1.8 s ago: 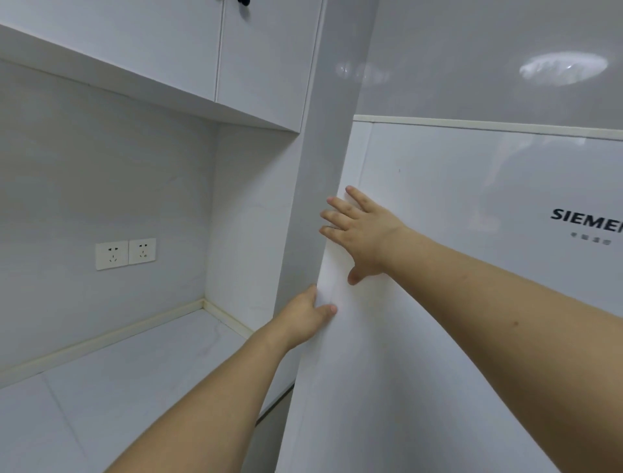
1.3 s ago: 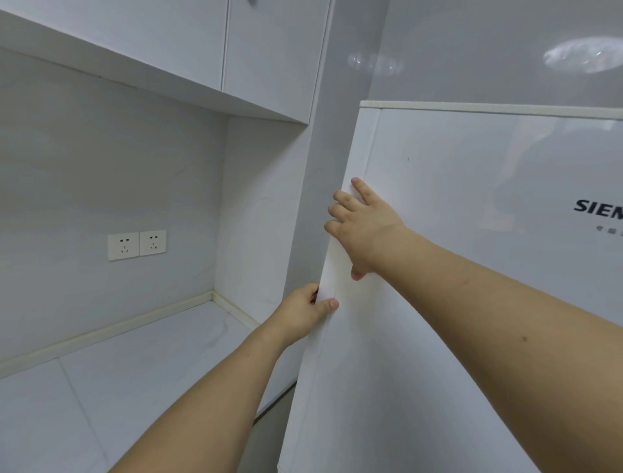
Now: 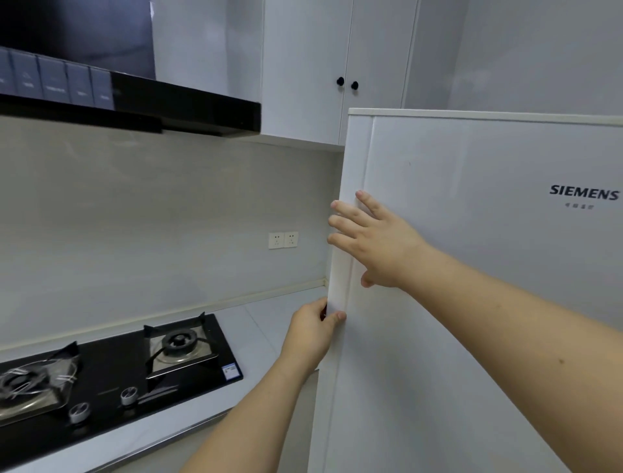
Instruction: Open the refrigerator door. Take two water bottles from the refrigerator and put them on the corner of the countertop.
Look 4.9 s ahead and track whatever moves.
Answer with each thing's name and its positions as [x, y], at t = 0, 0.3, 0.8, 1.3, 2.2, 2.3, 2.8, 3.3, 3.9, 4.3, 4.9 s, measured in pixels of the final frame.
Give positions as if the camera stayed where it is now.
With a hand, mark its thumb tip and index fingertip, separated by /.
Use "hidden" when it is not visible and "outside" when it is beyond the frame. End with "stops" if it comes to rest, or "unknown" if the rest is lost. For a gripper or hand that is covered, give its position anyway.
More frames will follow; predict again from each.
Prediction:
white refrigerator door: [477, 302] [502, 335] [544, 372] [592, 411] [609, 412] [594, 380] stops
left hand: [339, 312]/[348, 310] [332, 347]/[342, 349] [352, 437]/[351, 441] outside unknown
right hand: [360, 277]/[329, 228] [363, 302]/[327, 243] [400, 371]/[343, 288] outside unknown

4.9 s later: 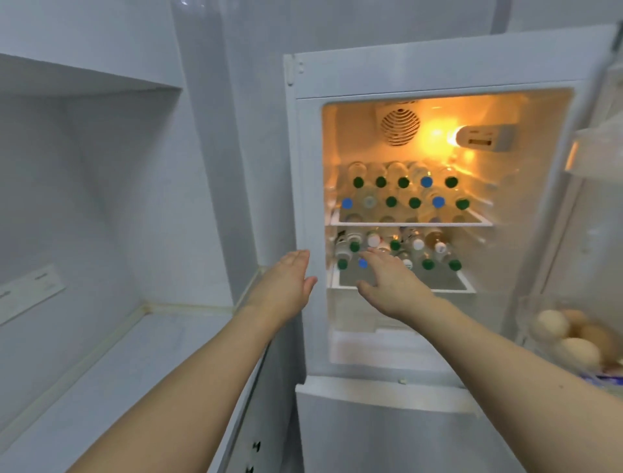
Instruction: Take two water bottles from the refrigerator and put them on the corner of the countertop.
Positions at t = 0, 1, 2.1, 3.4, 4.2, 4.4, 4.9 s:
green-capped water bottle with red-lettered label: [357, 175] [357, 175] [360, 171] [319, 227] [123, 389] [82, 461] outside
green-capped unlabelled water bottle: [378, 175] [378, 175] [383, 172] [362, 237] [185, 355] [149, 417] outside
left hand: [314, 271]/[306, 243] [362, 181]/[356, 179] [356, 176]/[354, 167] [316, 174]/[303, 182] [118, 335]/[103, 339] [63, 414]/[49, 416] outside
right hand: [359, 279]/[360, 251] [389, 184]/[389, 170] [383, 181]/[385, 165] [350, 190]/[366, 192] [169, 323]/[184, 312] [135, 383]/[146, 373] outside

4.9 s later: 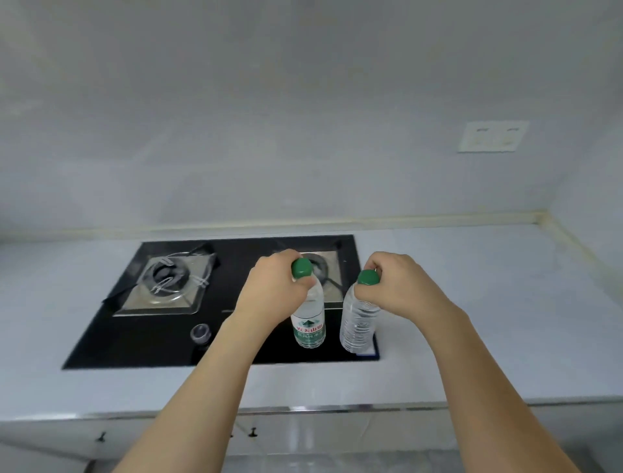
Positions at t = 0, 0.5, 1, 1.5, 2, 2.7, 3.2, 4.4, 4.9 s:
green-capped water bottle with red-lettered label: [308, 312] [77, 351] outside outside outside outside outside outside outside
green-capped unlabelled water bottle: [360, 316] [167, 336] outside outside outside outside outside outside outside
left hand: [312, 274]/[306, 266] [87, 304]/[81, 300] outside outside outside outside outside outside outside
right hand: [359, 290]/[367, 282] [152, 307]/[163, 298] outside outside outside outside outside outside outside

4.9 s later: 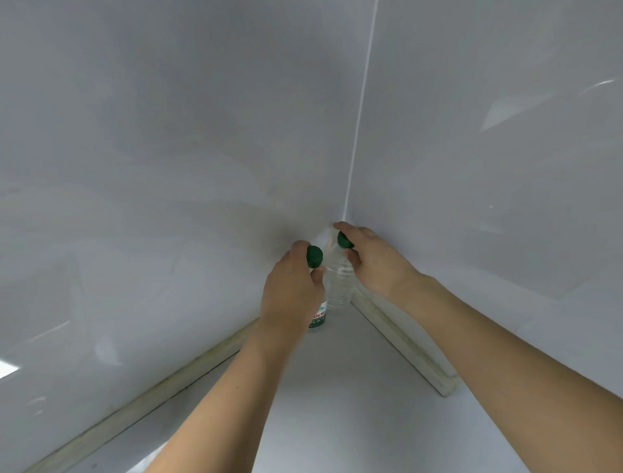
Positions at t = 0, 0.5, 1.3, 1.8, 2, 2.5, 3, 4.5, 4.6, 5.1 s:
green-capped water bottle with red-lettered label: [317, 297] [328, 324] [328, 324] hidden hidden hidden hidden hidden hidden hidden
left hand: [317, 263]/[310, 251] [334, 284]/[318, 245] outside unknown
right hand: [350, 250]/[335, 221] [401, 296]/[408, 251] outside unknown

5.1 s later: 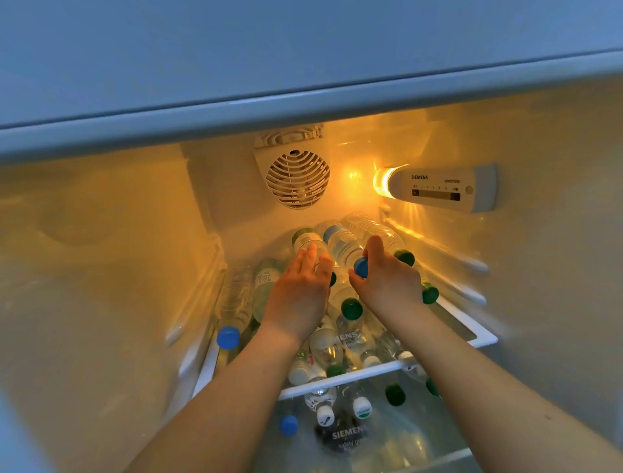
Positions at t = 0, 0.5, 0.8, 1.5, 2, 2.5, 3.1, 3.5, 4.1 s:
green-capped water bottle with white and green label: [311, 250] [314, 258] [315, 268] [289, 367] outside hidden hidden hidden hidden
blue-capped water bottle with blue label: [346, 248] [353, 251] [361, 253] [390, 346] outside hidden hidden hidden hidden
left hand: [327, 283]/[324, 248] [309, 315]/[318, 282] [299, 320]/[312, 288] [256, 439]/[248, 354] unknown
right hand: [351, 262]/[368, 245] [362, 265]/[375, 244] [378, 272]/[387, 253] [410, 323]/[434, 296] outside unknown

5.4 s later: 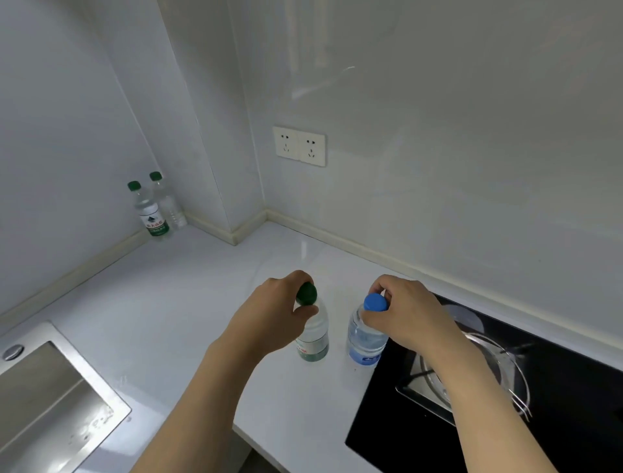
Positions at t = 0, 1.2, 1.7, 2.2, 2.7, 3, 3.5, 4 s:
green-capped water bottle with white and green label: [311, 328] [150, 252] [111, 240] [110, 231] [108, 229] [108, 231] [103, 231] [103, 231]
blue-capped water bottle with blue label: [367, 333] [177, 243] [132, 225] [122, 216] stops
left hand: [315, 301]/[312, 285] [137, 230]/[135, 222] [96, 219]/[95, 212] [92, 209]/[91, 207] [92, 209]/[92, 203] [92, 210]/[92, 206] [141, 196]/[140, 180] [243, 202]/[248, 187]
right hand: [366, 310]/[370, 302] [170, 224]/[172, 220] [125, 207]/[127, 204] [115, 199]/[115, 197] [116, 200]/[114, 197] [117, 203]/[112, 182] [174, 207]/[181, 190] [267, 218]/[278, 203]

